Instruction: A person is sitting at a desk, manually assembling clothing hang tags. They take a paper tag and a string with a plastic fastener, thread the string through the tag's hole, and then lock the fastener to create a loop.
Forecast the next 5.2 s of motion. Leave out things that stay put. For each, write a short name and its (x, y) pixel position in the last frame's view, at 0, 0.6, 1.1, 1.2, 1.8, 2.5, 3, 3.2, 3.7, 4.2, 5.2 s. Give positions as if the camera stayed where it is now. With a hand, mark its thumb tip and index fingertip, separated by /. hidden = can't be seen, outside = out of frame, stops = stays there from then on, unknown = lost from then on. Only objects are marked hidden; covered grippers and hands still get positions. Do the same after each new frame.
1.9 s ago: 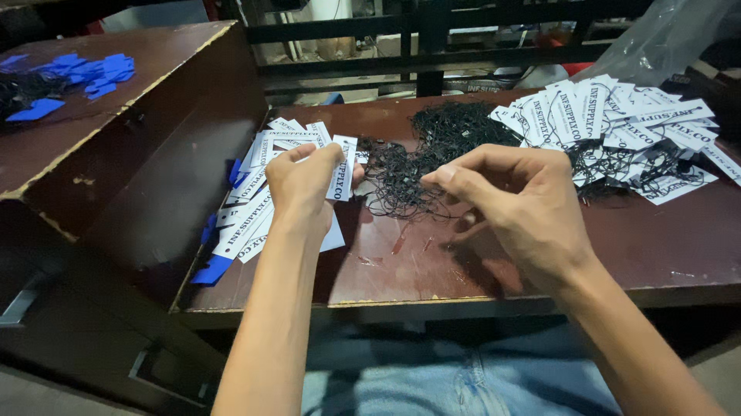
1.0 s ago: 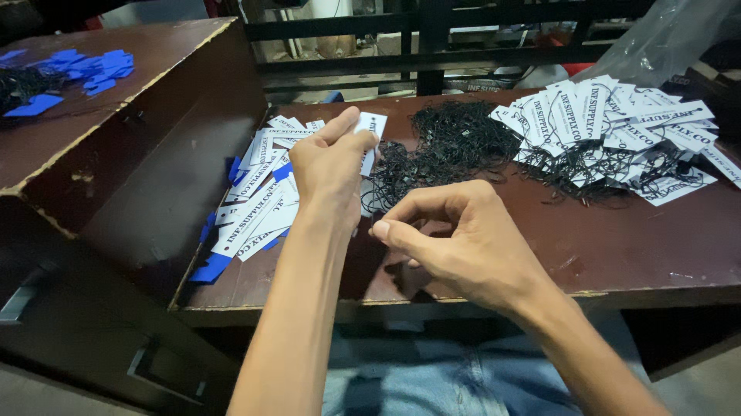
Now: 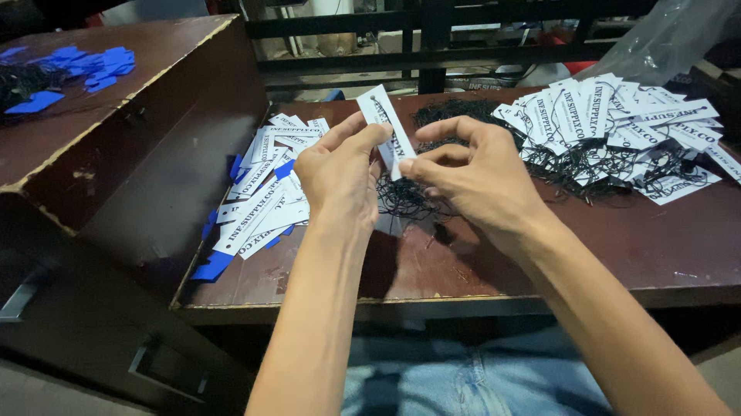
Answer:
white printed paper hang tag: (388, 131) (561, 83) (632, 112) stops
black string with plastic fastener: (391, 143) (556, 122) hidden hidden hidden hidden hidden hidden hidden hidden hidden
black string with plastic fastener: hidden hidden hidden hidden hidden (398, 156) (413, 154) (416, 149) (411, 144) (411, 140) (420, 129)
left hand: (390, 128)/(371, 112) (372, 163)/(368, 147) (380, 176)/(379, 166) (380, 175)/(378, 167) (378, 169)/(376, 174) (385, 161)/(385, 150) (414, 166)/(410, 152) (400, 146)/(398, 144) (359, 146)/(352, 142) (386, 146)/(389, 139) (352, 134)/(354, 128)
right hand: (399, 164)/(414, 142) (549, 99)/(555, 94) (589, 104)/(606, 109) (595, 114)/(607, 118) (573, 130)/(560, 134) (417, 177)/(411, 152) (419, 154)/(418, 157) (429, 153)/(430, 158) (454, 140)/(458, 146) (439, 149)/(431, 140) (484, 131)/(487, 123)

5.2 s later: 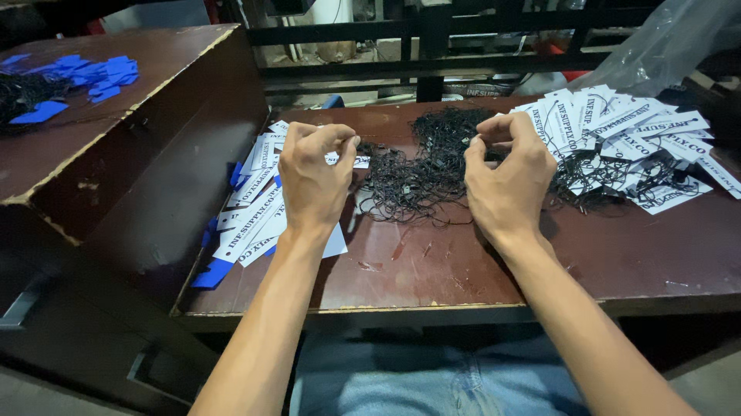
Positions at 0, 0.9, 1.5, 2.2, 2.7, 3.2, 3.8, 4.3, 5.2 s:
white printed paper hang tag: hidden hidden hidden hidden (290, 135) (322, 111) (398, 126) (405, 138) (419, 165)
black string with plastic fastener: (417, 139) (425, 145) (477, 138) (462, 142) (461, 142) (441, 149) (436, 155) (449, 152) (441, 157)
left hand: (351, 143)/(352, 137) (356, 162)/(358, 151) (337, 147)/(339, 144) (304, 161)/(300, 135) (292, 157)/(300, 140) (310, 116)/(327, 108) (400, 131)/(390, 124) (410, 146)/(398, 139) (447, 176)/(452, 142)
right hand: (479, 141)/(482, 133) (491, 141)/(482, 140) (484, 135)/(479, 133) (468, 140)/(464, 137) (467, 139)/(460, 135) (444, 148)/(440, 146) (437, 150)/(435, 142) (447, 149)/(449, 140) (448, 152)/(446, 144)

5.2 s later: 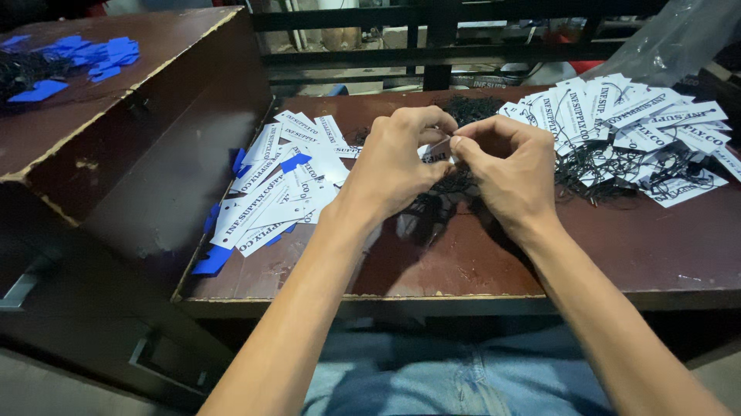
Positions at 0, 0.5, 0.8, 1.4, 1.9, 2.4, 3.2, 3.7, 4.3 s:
white printed paper hang tag: (426, 154) (430, 144) (432, 147) (430, 151) (428, 145) (423, 170) (371, 152) (358, 131) (381, 118)
black string with plastic fastener: (449, 146) (455, 151) (451, 156) (444, 159) (447, 147) (442, 152) (427, 105) (418, 110) (398, 142)
left hand: (456, 165)/(461, 130) (453, 149)/(450, 118) (450, 158)/(449, 122) (444, 165)/(455, 131) (440, 161)/(440, 131) (422, 135)/(430, 137) (351, 128)/(360, 132) (330, 113)/(340, 121) (356, 92)/(363, 91)
right hand: (457, 141)/(455, 133) (457, 141)/(459, 134) (453, 148)/(450, 137) (442, 155)/(443, 143) (450, 137)/(447, 130) (445, 126)/(439, 114) (497, 90)/(492, 88) (511, 118)/(502, 117) (435, 177)/(439, 173)

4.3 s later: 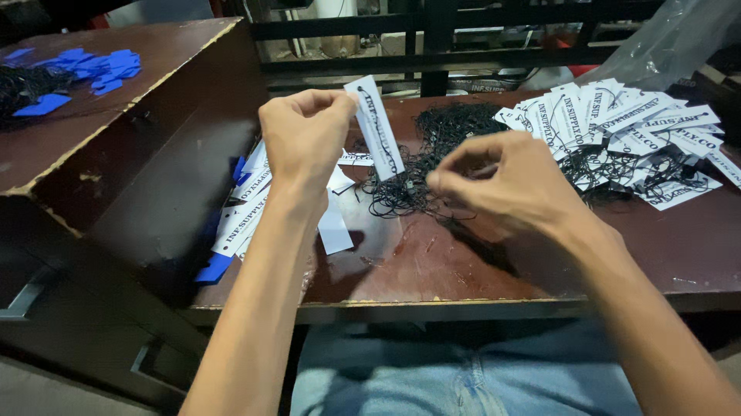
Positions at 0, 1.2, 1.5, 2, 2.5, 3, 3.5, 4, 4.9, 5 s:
white printed paper hang tag: (375, 128) (505, 126) (579, 106) (623, 91) (633, 112) (644, 105) stops
black string with plastic fastener: (394, 150) (516, 160) hidden hidden hidden hidden hidden hidden hidden hidden
black string with plastic fastener: hidden hidden hidden hidden hidden hidden (408, 164) (415, 128) (434, 102) (434, 98)
left hand: (352, 102)/(359, 101) (361, 170)/(361, 159) (358, 174)/(360, 171) (359, 173)/(362, 166) (359, 174)/(360, 171) (353, 162)/(354, 163) (400, 178)/(406, 144) (408, 137)/(421, 117) (419, 134)/(423, 106) (416, 123)/(426, 108)
right hand: (431, 184)/(435, 180) (519, 151)/(520, 140) (558, 130)/(572, 127) (594, 106)/(617, 102) (600, 102)/(615, 107) (478, 161)/(470, 157) (417, 169)/(413, 165) (420, 115)/(408, 105) (454, 68)/(431, 63) (449, 66)/(438, 57)

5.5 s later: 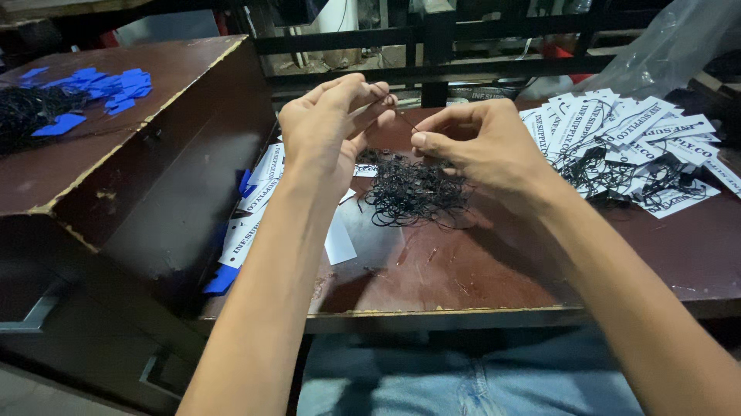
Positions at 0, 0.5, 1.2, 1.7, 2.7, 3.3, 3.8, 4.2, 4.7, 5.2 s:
white printed paper hang tag: hidden hidden hidden hidden (304, 155) (304, 155) (304, 155) (310, 152) (316, 149) (322, 146)
black string with plastic fastener: (401, 116) (389, 146) (445, 134) (429, 145) (451, 132) (451, 129) (447, 144) (458, 160) (459, 173) (459, 173)
left hand: (365, 81)/(365, 87) (355, 100)/(342, 102) (440, 133)/(430, 119) (408, 127)/(404, 116) (427, 143)/(426, 103) (436, 129)/(438, 98) (443, 147)/(441, 129) (348, 164)/(344, 147) (353, 198)/(335, 175) (337, 159)/(335, 163)
right hand: (410, 140)/(409, 143) (416, 198)/(413, 190) (446, 123)/(434, 121) (440, 146)/(429, 152) (460, 116)/(460, 118) (455, 111)/(451, 114) (452, 135)/(449, 134) (458, 147)/(463, 142) (460, 165)/(466, 153) (458, 156)/(464, 153)

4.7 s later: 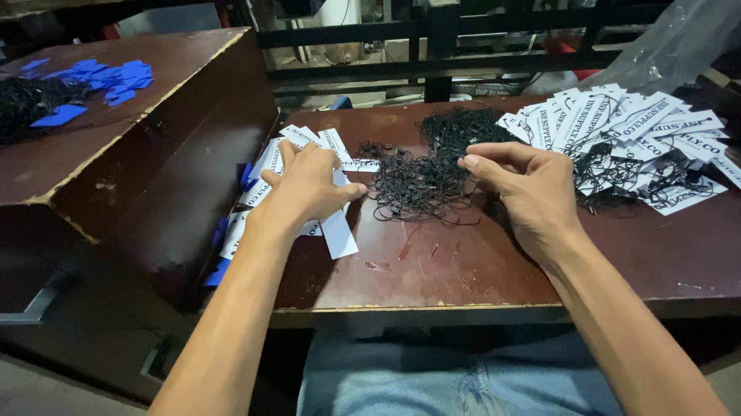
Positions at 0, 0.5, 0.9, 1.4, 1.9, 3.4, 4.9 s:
white printed paper hang tag: (318, 142) (324, 139) (338, 137) (398, 141) (424, 156) (427, 155) (377, 162)
black string with plastic fastener: (463, 168) (462, 168) (456, 159) (447, 145) (464, 152) (459, 147) (448, 129)
left hand: (356, 193)/(337, 169) (340, 153)/(338, 157) (315, 98)/(323, 111) (370, 143)/(364, 130) (397, 168)/(377, 146) (446, 170)/(442, 132) (382, 177)/(385, 160)
right hand: (464, 159)/(470, 147) (462, 150)/(468, 147) (463, 138)/(462, 145) (457, 125)/(454, 130) (455, 144)/(459, 140) (458, 137)/(443, 155) (515, 93)/(510, 104)

